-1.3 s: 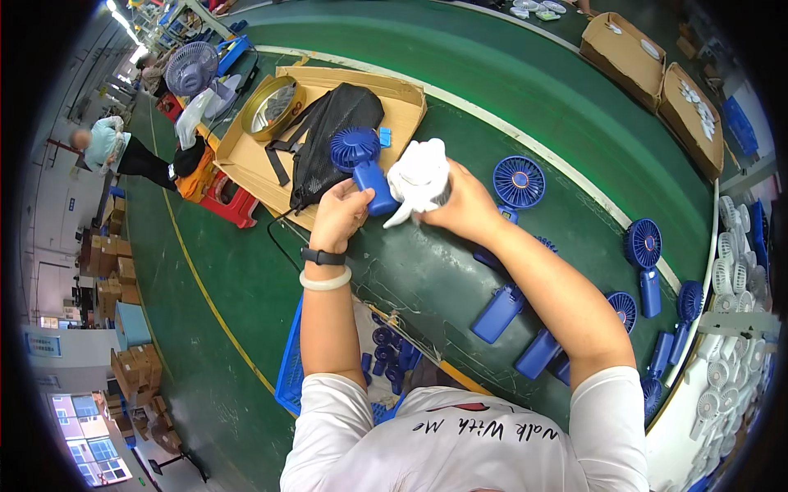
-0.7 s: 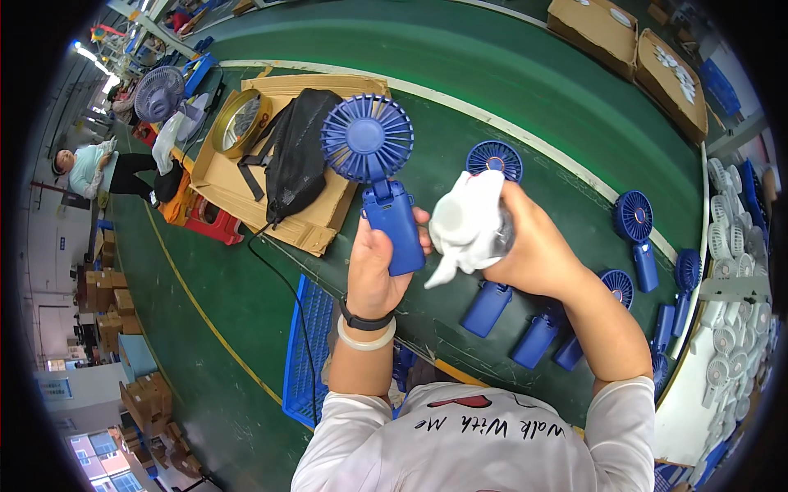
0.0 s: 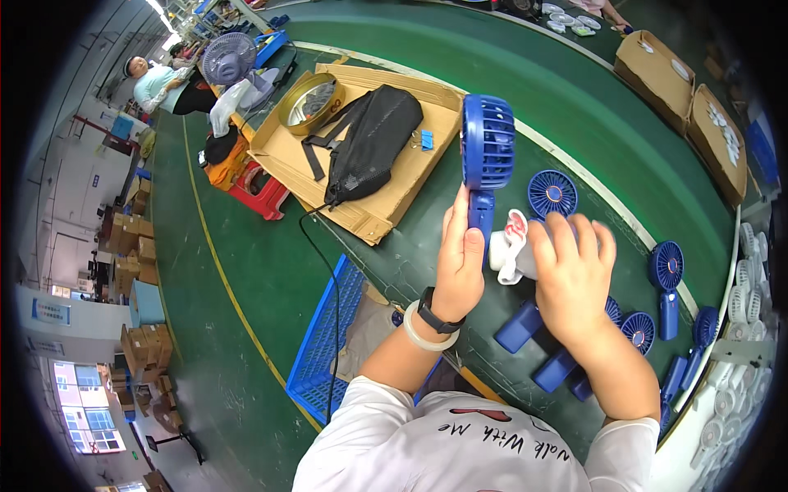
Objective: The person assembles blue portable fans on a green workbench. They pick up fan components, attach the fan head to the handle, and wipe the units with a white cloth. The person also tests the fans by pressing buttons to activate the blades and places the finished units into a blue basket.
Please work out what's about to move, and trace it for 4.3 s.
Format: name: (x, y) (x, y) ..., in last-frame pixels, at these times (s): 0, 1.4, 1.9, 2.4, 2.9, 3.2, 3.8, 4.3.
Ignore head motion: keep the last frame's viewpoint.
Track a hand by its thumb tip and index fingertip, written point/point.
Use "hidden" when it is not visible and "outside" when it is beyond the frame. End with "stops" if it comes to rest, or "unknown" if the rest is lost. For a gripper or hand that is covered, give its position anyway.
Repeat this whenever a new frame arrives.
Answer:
blue handheld fan: (485, 178) (448, 197) (422, 208) (427, 209) (510, 233) (511, 221) (543, 228) (543, 243)
clear bottle with white cloth: (527, 250) (546, 208) (449, 213) (435, 213) stops
blue handheld fan: (552, 200) (552, 200) (552, 200) (552, 200) (552, 200) (600, 221) (691, 262) (735, 375)
left hand: (476, 227)/(466, 186) (425, 239)/(462, 210) (397, 240)/(443, 228) (453, 260)/(448, 227) (443, 239)/(513, 256) (507, 254)/(516, 234) (532, 230)/(541, 244) (550, 260)/(547, 253)
right hand: (545, 249)/(541, 223) (517, 236)/(544, 183) (435, 242)/(447, 192) (479, 310)/(467, 283) (527, 238)/(544, 223) (548, 232)/(564, 218) (632, 261)/(633, 236) (659, 357)/(681, 319)

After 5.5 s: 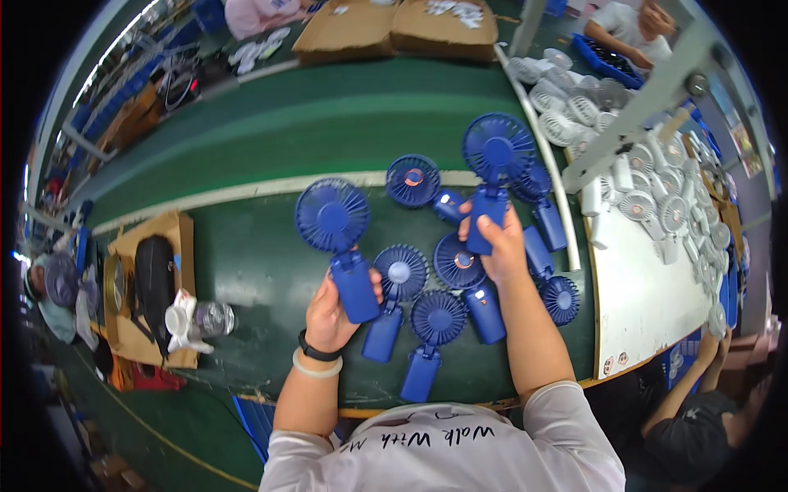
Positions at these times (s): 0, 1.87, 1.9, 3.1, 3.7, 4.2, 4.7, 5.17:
blue handheld fan: (341, 246) (343, 259) (343, 259) (319, 277) (322, 271) (327, 274) (317, 269) (318, 274)
blue handheld fan: (495, 178) (350, 231) (350, 231) (424, 236) (431, 230) (431, 225) (369, 246) (371, 240)
blue handheld fan: (428, 191) (428, 191) (428, 191) (428, 191) (428, 191) (428, 191) (428, 191) (450, 176)
left hand: (326, 276)/(353, 251) (355, 286)/(350, 256) (355, 286)/(350, 256) (366, 321)/(355, 291) (361, 318)/(360, 267) (365, 323)/(365, 265) (339, 331)/(354, 264) (360, 329)/(355, 265)
right hand: (481, 217)/(480, 196) (413, 275)/(412, 247) (413, 274)/(412, 246) (407, 273)/(397, 246) (408, 271)/(399, 246) (410, 268)/(401, 242) (422, 252)/(421, 215) (471, 213)/(448, 207)

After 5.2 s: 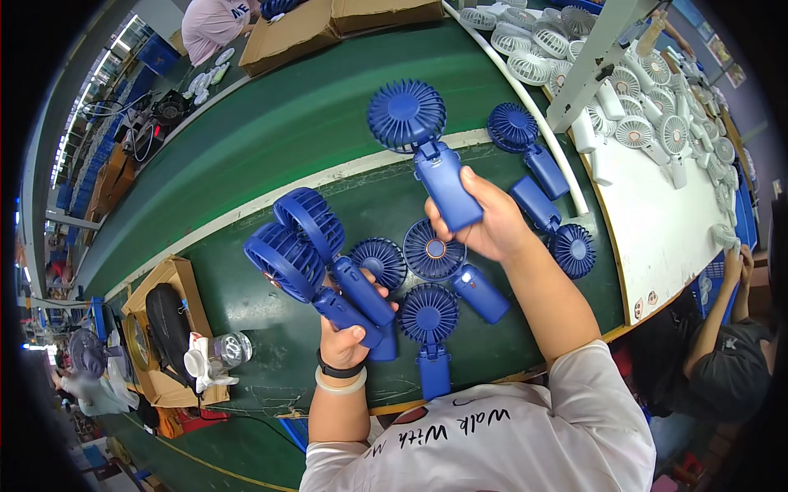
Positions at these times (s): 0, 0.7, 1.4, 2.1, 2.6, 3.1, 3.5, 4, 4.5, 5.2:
blue handheld fan: (310, 285) (311, 289) (310, 292) (369, 317) (367, 229) (361, 280) (272, 375) (268, 447) (312, 463) (378, 406)
blue handheld fan: (331, 250) (330, 253) (331, 258) (342, 262) (404, 218) (343, 215) (299, 343) (283, 415) (318, 443) hidden
blue handheld fan: (422, 148) (395, 205) (403, 205) (333, 213) (449, 216) (376, 189) (317, 309) (274, 386) (312, 423) hidden
left hand: (366, 331)/(347, 265) (369, 335)/(350, 269) (364, 341)/(358, 272) (422, 339)/(408, 288) (380, 321)/(361, 277) (426, 363)/(385, 262) (304, 416)/(317, 321) (319, 469)/(281, 377) (347, 483)/(307, 437) (395, 404)/(401, 404)
right hand: (454, 182)/(429, 180) (417, 234)/(399, 219) (411, 245)/(398, 213) (387, 360)/(375, 262) (482, 217)/(393, 237) (381, 334)/(388, 254) (414, 364)/(377, 295) (399, 387)/(365, 340) (449, 258)/(422, 234) (480, 232)/(462, 217)

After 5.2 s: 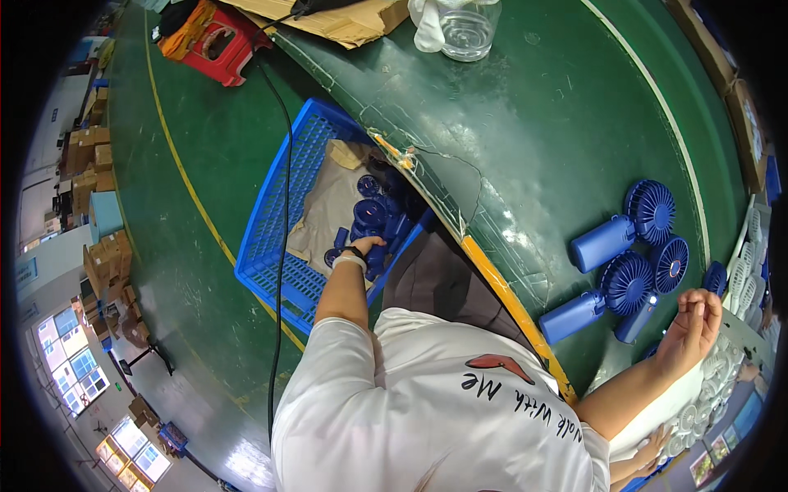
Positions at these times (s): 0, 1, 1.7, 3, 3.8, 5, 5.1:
blue handheld fan: (603, 296) (603, 296) (618, 293) (682, 235) (695, 222) (686, 189) (686, 184)
blue handheld fan: (629, 225) (629, 225) (629, 225) hidden (624, 265) (685, 255) (688, 259)
blue handheld fan: (658, 284) (658, 284) (658, 284) (661, 277) (682, 291) stops
left hand: (383, 242)/(383, 247) (402, 201)/(405, 198) (558, 320)/(592, 277) (656, 265)/(654, 236) (665, 255)/(673, 218) (662, 236)/(663, 182) (662, 247)/(660, 192)
right hand: (698, 309)/(706, 292) (677, 320)/(680, 313) (671, 326)/(673, 323) (621, 310)/(634, 293) (593, 277)/(613, 254) (689, 290)/(668, 242) (690, 294)/(673, 244)

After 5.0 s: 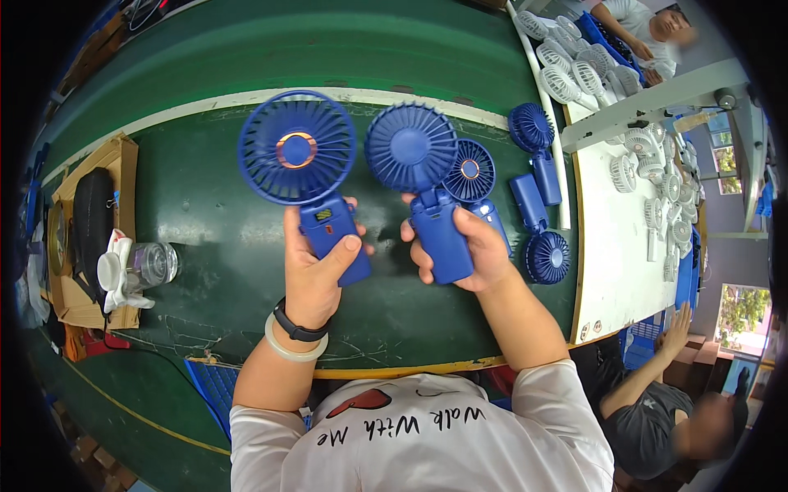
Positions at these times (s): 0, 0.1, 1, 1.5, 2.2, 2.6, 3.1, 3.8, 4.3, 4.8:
blue handheld fan: (310, 187) (304, 186) (318, 206) (335, 204) (326, 197) (316, 204) (328, 211) (328, 210) (326, 214) (353, 228)
blue handheld fan: (424, 187) (430, 186) (432, 183) (435, 184) (376, 182) (369, 185) (386, 191) (387, 191) (383, 192) (412, 205)
blue handheld fan: (477, 193) (477, 193) (477, 193) (477, 193) (472, 193) (465, 179) (434, 187) (452, 186) stops
left hand: (353, 233)/(321, 185) (364, 240)/(333, 191) (383, 265)/(371, 229) (383, 272)/(383, 218) (360, 269)/(366, 196) (347, 281)/(363, 197) (361, 284)/(380, 205) (365, 282)/(378, 206) (373, 280)/(382, 211) (408, 295)/(413, 225)
right hand: (463, 206)/(407, 193) (474, 202)/(407, 192) (427, 220)/(419, 196) (427, 219)/(423, 195) (465, 239)/(493, 196) (503, 202)/(441, 184) (437, 219)/(424, 197) (440, 218)/(438, 188) (442, 217)/(439, 189) (434, 224)/(432, 187)

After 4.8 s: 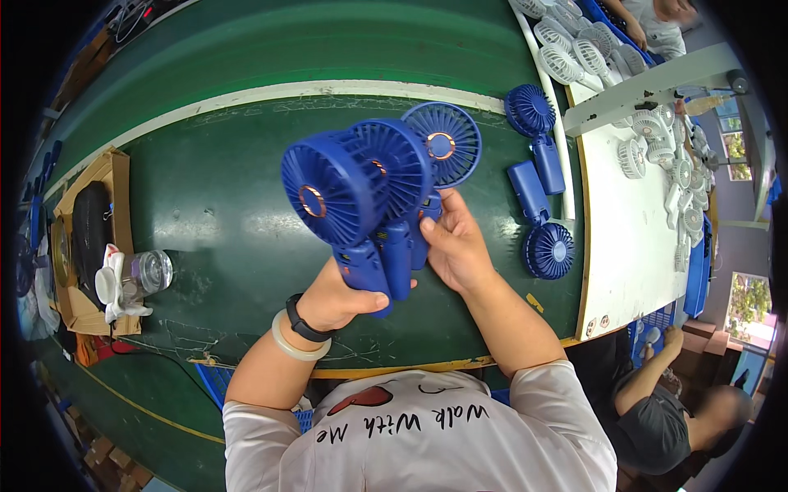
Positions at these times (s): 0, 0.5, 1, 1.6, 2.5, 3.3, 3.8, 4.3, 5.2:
blue handheld fan: (342, 225) (395, 184) (394, 183) (355, 267) (266, 275) (264, 436) (303, 365) (315, 352) hidden
blue handheld fan: (394, 203) (440, 195) (437, 189) (338, 196) (304, 231) (251, 403) hidden hidden hidden
blue handheld fan: (437, 175) (483, 212) (477, 205) (366, 152) (345, 222) (244, 386) hidden hidden hidden
left hand: (393, 298)/(400, 222) (403, 305)/(357, 200) (412, 305)/(386, 205) (390, 313)/(387, 215) (262, 309)/(334, 226) (280, 458)/(258, 410) (316, 360)/(318, 367) (325, 358)/(316, 363) (319, 346)/(307, 335)
right hand: (422, 220)/(422, 179) (514, 246)/(408, 205) (514, 221)/(417, 198) (370, 321)/(411, 223) (408, 229)/(414, 202) (424, 212)/(420, 206) (427, 214)/(425, 209) (426, 217)/(423, 214) (405, 240)/(397, 235)

